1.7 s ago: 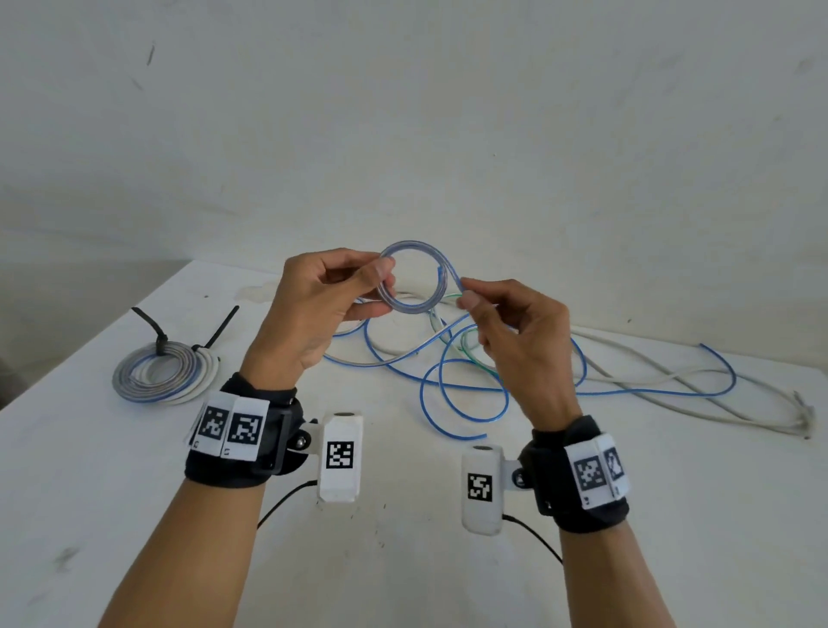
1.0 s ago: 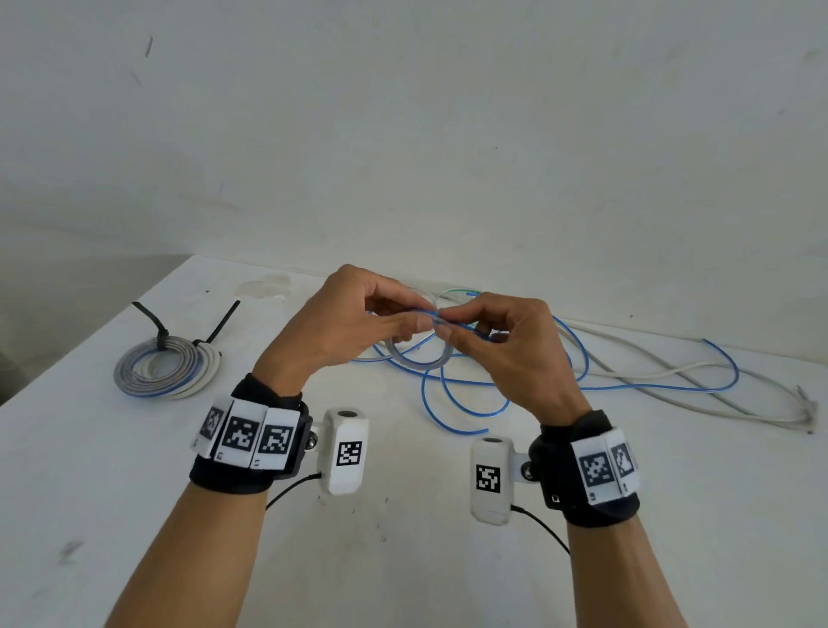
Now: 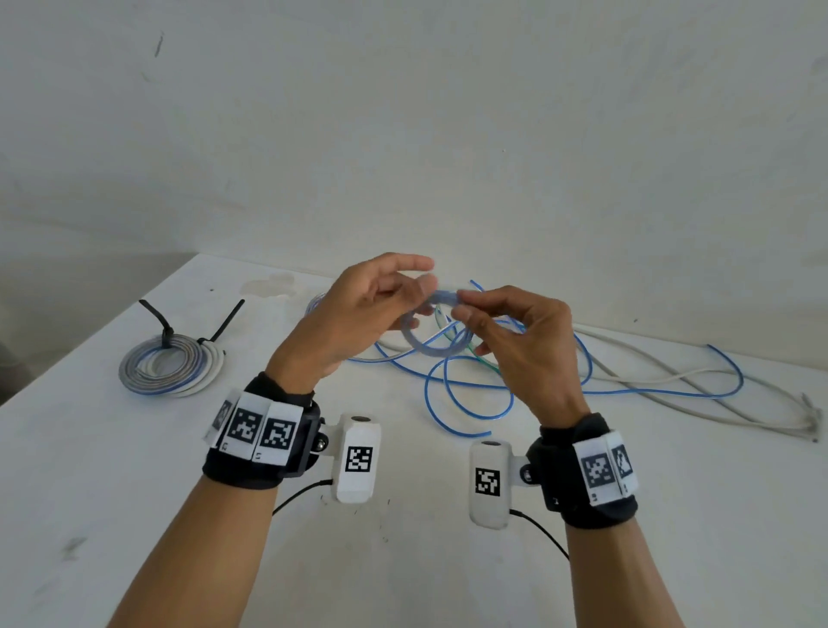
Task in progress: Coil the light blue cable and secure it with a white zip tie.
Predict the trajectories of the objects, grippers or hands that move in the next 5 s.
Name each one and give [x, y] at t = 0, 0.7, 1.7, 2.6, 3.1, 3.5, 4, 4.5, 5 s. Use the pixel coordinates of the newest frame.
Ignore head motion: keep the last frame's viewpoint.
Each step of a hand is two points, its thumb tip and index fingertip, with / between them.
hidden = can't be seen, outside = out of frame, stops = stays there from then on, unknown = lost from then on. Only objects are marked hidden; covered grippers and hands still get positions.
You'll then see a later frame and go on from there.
light blue cable: [436, 324] [411, 303] [439, 332] [440, 280] [442, 272] [417, 337] [416, 320] [411, 279] [419, 346]
left hand: [429, 281]/[436, 276] [405, 248]/[395, 292] [434, 319]/[454, 321] [422, 291]/[425, 276] [427, 288]/[425, 276] [419, 269]/[430, 314] [414, 266]/[406, 308] [378, 240]/[381, 271] [428, 285]/[423, 346]
right hand: [462, 308]/[463, 298] [465, 298]/[459, 283] [465, 311]/[460, 296] [460, 296]/[478, 266] [482, 284]/[480, 267] [445, 318]/[432, 299] [449, 301]/[445, 287] [443, 297]/[447, 285] [441, 329]/[439, 317]

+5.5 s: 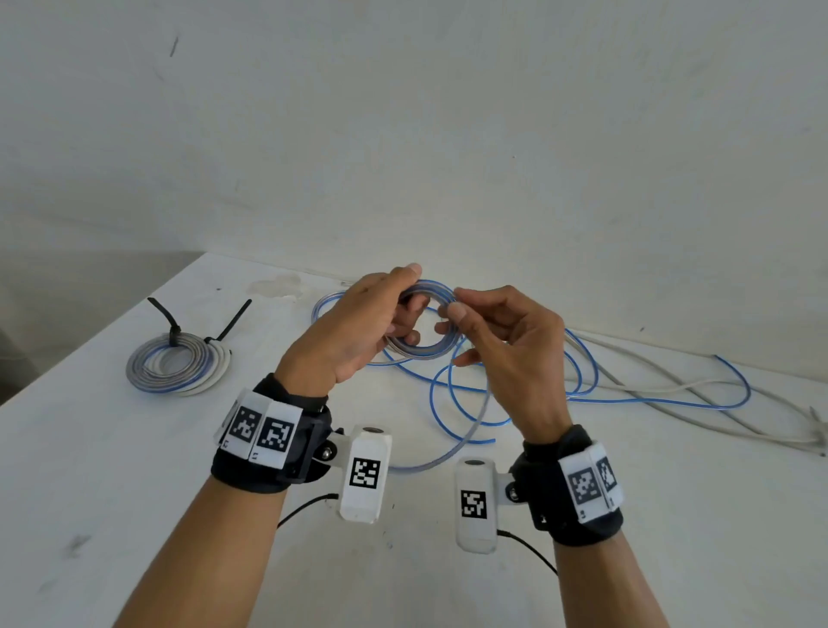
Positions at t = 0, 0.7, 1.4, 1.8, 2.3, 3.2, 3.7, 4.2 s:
light blue cable: [423, 320] [439, 353] [448, 327] [447, 318] [453, 305] [441, 319] [441, 329] [442, 300]
left hand: [420, 268]/[413, 311] [441, 345]/[444, 336] [436, 317]/[442, 306] [429, 307]/[431, 299] [432, 298]/[434, 289] [425, 295]/[426, 290] [426, 309]/[432, 288] [417, 280]/[422, 278]
right hand: [455, 307]/[459, 299] [462, 335]/[454, 326] [480, 309]/[477, 293] [491, 299]/[484, 285] [482, 297]/[494, 294] [483, 306]/[480, 295] [477, 315]/[472, 298] [485, 297]/[481, 275]

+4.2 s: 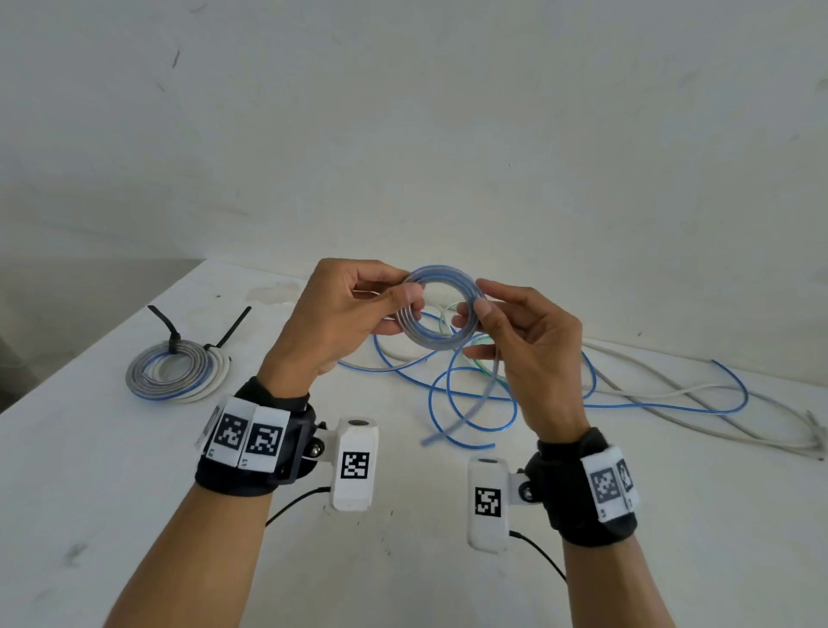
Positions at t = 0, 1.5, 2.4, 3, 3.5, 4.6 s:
light blue cable: [439, 307] [447, 303] [437, 302] [432, 313] [412, 363] [442, 336]
left hand: [414, 287]/[419, 286] [425, 294]/[427, 282] [415, 287]/[419, 290] [409, 268]/[418, 289] [436, 296]/[438, 347] [423, 347]/[432, 319]
right hand: [481, 304]/[478, 283] [480, 303]/[485, 286] [486, 306]/[481, 287] [471, 308]/[471, 290] [444, 337]/[434, 322] [464, 325]/[470, 298]

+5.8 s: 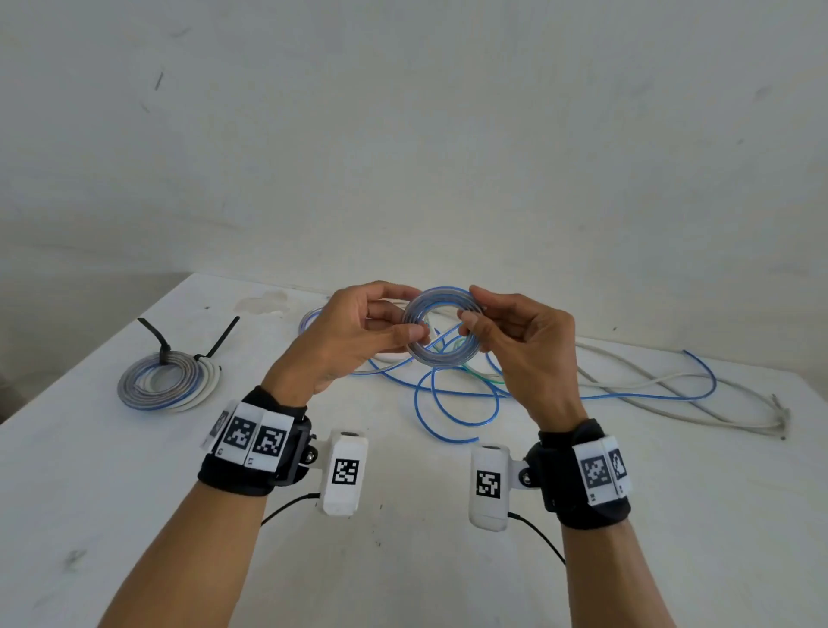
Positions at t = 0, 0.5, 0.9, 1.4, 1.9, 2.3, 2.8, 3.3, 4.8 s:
light blue cable: [442, 326] [558, 406] [717, 488] [753, 562] [732, 575] [640, 469] [459, 360] [405, 347] [444, 346]
white zip tie: hidden outside hidden hidden hidden outside [490, 344] [403, 320] [463, 340]
left hand: [422, 330]/[421, 302] [585, 341]/[566, 392] [743, 424]/[723, 474] [780, 497]/[758, 542] [761, 522]/[733, 549] [648, 421]/[632, 449] [450, 326]/[448, 346] [395, 313]/[416, 314] [451, 327]/[458, 332]
right hand: [465, 317]/[472, 292] [589, 392]/[594, 366] [760, 479]/[763, 446] [821, 540]/[808, 530] outside [819, 418]/[825, 423] [502, 337]/[510, 337] [428, 357]/[420, 353] [466, 332]/[471, 329]

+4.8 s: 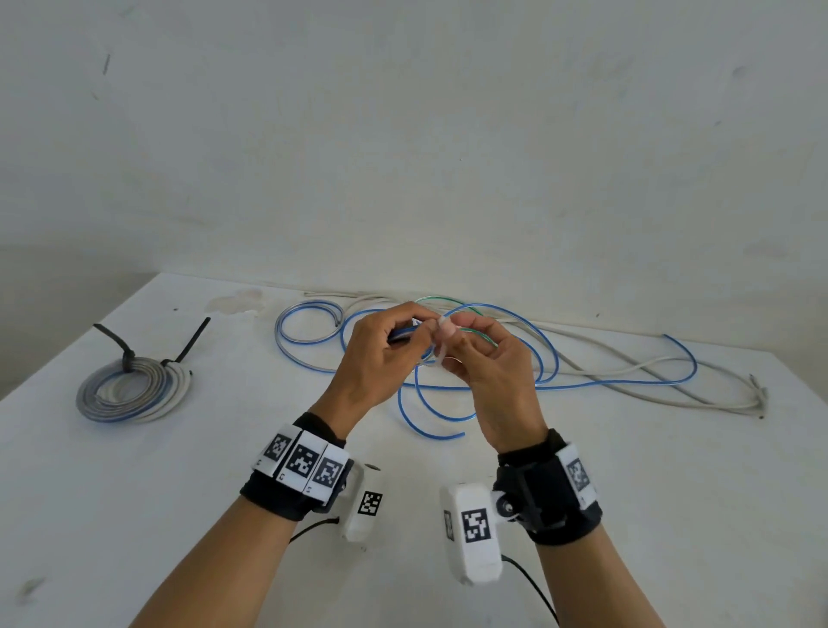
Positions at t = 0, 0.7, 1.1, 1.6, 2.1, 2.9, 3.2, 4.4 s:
light blue cable: [424, 342] [430, 358] [463, 396] [462, 407] [463, 412] [404, 348] [417, 328] [122, 422]
white zip tie: [442, 335] [454, 335] [484, 355] [486, 352] [491, 347] [400, 313] [421, 293] [105, 385]
left hand: [431, 322]/[439, 326] [445, 337]/[454, 343] [475, 357]/[470, 383] [479, 363]/[467, 388] [481, 356]/[467, 380] [397, 295]/[399, 314] [392, 326]/[397, 320] [112, 410]/[140, 387]
right hand: [447, 326]/[452, 323] [455, 327]/[445, 330] [495, 318]/[497, 323] [502, 316]/[503, 321] [512, 309]/[511, 312] [435, 342]/[432, 340] [454, 329]/[447, 323] [164, 385]/[174, 390]

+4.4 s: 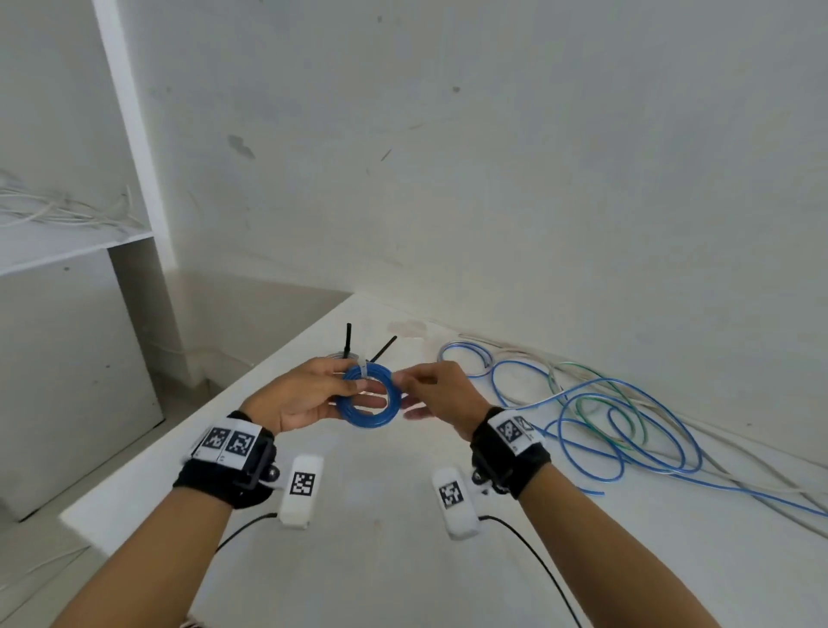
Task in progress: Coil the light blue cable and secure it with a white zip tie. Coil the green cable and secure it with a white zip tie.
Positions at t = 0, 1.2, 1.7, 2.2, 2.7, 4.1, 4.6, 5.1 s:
light blue cable: [367, 395] [344, 393] stops
green cable: [600, 408] [600, 408] [600, 408] [665, 343] [601, 305] [590, 316] [607, 318] [618, 362]
left hand: [367, 385]/[379, 374] [466, 400]/[451, 390] [587, 472]/[579, 441] [629, 344]/[616, 368] [494, 298]/[499, 316] [511, 285]/[528, 312] [538, 294]/[552, 327] [556, 342]/[560, 348]
right hand: [396, 377]/[395, 383] [483, 403]/[494, 402] [613, 452]/[614, 448] [702, 331]/[697, 339] [719, 362]/[708, 395] [595, 404]/[590, 398] [598, 367]/[584, 373] [643, 354]/[663, 321]

